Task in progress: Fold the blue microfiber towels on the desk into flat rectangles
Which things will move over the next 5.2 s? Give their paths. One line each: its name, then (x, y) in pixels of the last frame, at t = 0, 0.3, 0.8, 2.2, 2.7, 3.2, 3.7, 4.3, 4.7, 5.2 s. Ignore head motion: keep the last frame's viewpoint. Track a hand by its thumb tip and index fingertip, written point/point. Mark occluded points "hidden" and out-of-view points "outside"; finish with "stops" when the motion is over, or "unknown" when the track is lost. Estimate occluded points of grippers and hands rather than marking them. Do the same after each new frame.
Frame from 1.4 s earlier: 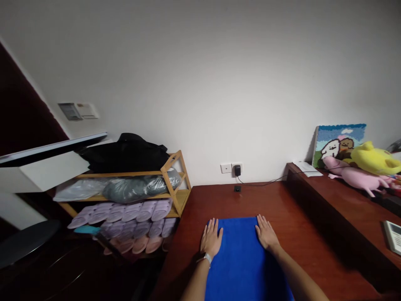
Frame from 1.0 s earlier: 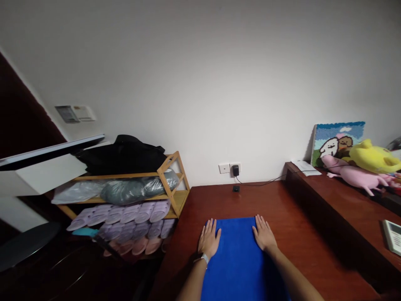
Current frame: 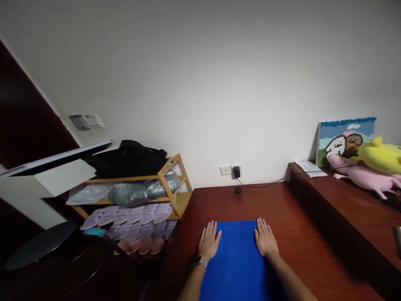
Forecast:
left hand: (222, 231)/(218, 221) (218, 231)/(214, 222) (218, 231)/(214, 222) (221, 232)/(216, 221) (227, 229)/(223, 219) (231, 255)/(225, 239) (214, 260)/(209, 244) (248, 280)/(243, 258) (207, 293)/(203, 270) (251, 297)/(250, 270)
right hand: (255, 230)/(258, 219) (254, 230)/(255, 219) (254, 230)/(255, 219) (256, 234)/(258, 223) (257, 236)/(259, 225) (258, 237)/(259, 225) (263, 266)/(264, 248) (264, 272)/(265, 253) (266, 278)/(266, 257) (268, 299)/(268, 274)

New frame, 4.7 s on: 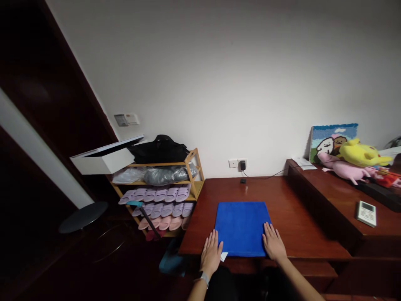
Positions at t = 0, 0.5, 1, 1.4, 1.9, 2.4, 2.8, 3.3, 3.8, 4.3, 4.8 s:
left hand: (221, 242)/(217, 231) (252, 243)/(252, 229) (230, 248)/(227, 233) (224, 251)/(221, 236) (260, 225)/(258, 215) (225, 222)/(220, 213) (224, 222)/(219, 215) (258, 213)/(255, 206) (227, 211)/(222, 205) (226, 211)/(221, 205) (256, 206)/(255, 200)
right hand: (263, 236)/(264, 225) (264, 248)/(265, 235) (265, 248)/(265, 236) (261, 227)/(262, 218) (261, 226)/(261, 218) (260, 226)/(261, 217) (259, 214)/(260, 208) (259, 215)/(260, 208) (258, 213)/(260, 207) (256, 207)/(257, 201) (256, 208)/(256, 201)

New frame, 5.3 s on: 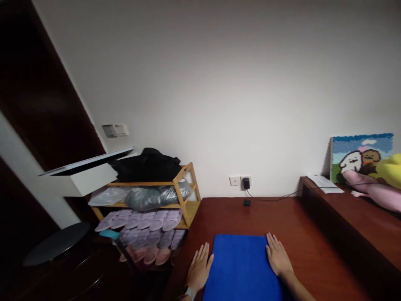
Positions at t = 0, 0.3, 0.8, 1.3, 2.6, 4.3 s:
blue microfiber towel: (242, 272) (242, 276) (250, 284) (254, 275) (284, 254) (287, 213)
left hand: (211, 257)/(209, 245) (199, 267)/(201, 254) stops
right hand: (266, 246)/(267, 235) (267, 247)/(268, 235) outside/(259, 286) outside/(265, 279) (267, 256)/(269, 241) (284, 225)/(282, 217)

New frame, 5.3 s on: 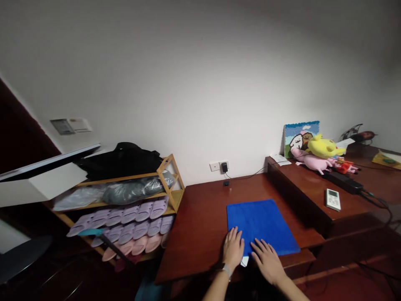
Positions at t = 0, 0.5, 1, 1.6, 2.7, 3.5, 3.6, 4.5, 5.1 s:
blue microfiber towel: (259, 226) (245, 227) (228, 229) (229, 235) stops
left hand: (240, 239)/(240, 230) (239, 241)/(238, 229) (220, 246)/(220, 233) (217, 256)/(216, 242) (231, 244)/(225, 233) (214, 242)/(207, 234) (227, 234)/(222, 225) (209, 235)/(204, 226) (242, 220)/(239, 211)
right hand: (253, 252)/(252, 241) (261, 239)/(261, 227) (248, 244)/(247, 231) (250, 245)/(250, 233) (250, 241)/(250, 229) (247, 229)/(247, 220) (247, 229)/(248, 220) (245, 222)/(245, 214) (244, 221)/(244, 213)

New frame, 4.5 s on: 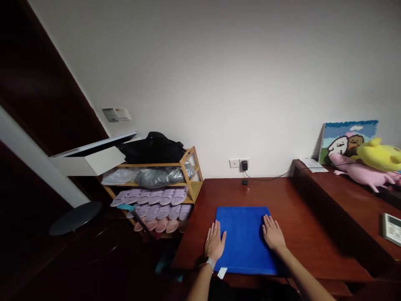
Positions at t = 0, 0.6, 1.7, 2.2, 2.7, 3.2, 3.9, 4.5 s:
left hand: (225, 232)/(219, 221) (261, 224)/(258, 213) (227, 223)/(221, 213) (258, 214)/(255, 205) (228, 208)/(224, 201) (248, 215)/(245, 206) (229, 213)/(225, 205) (268, 228)/(265, 216)
right hand: (263, 227)/(264, 218) (262, 226)/(263, 216) (259, 215)/(262, 207) (261, 216)/(262, 208) (260, 214)/(262, 207) (261, 215)/(262, 207) (261, 219)/(263, 212) (263, 226)/(263, 215)

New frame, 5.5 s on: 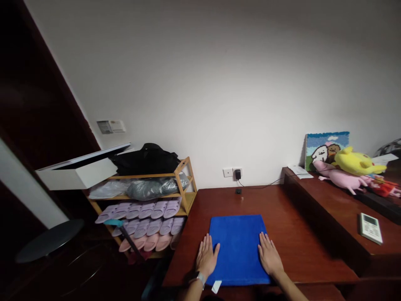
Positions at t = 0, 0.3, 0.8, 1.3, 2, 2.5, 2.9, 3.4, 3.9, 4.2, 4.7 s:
left hand: (220, 243)/(213, 234) (261, 243)/(258, 231) (224, 253)/(217, 241) (223, 255)/(216, 243) (238, 265)/(233, 249) (214, 271)/(212, 255) (259, 262)/(258, 248) (225, 273)/(224, 255) (224, 275)/(222, 258) (251, 254)/(249, 241) (227, 247)/(220, 236)
right hand: (258, 245)/(260, 235) (259, 247)/(258, 234) (259, 245)/(260, 234) (264, 264)/(263, 250) (264, 263)/(263, 249) (264, 270)/(263, 254) (263, 269)/(261, 255) (264, 269)/(263, 254) (260, 252)/(262, 240) stops

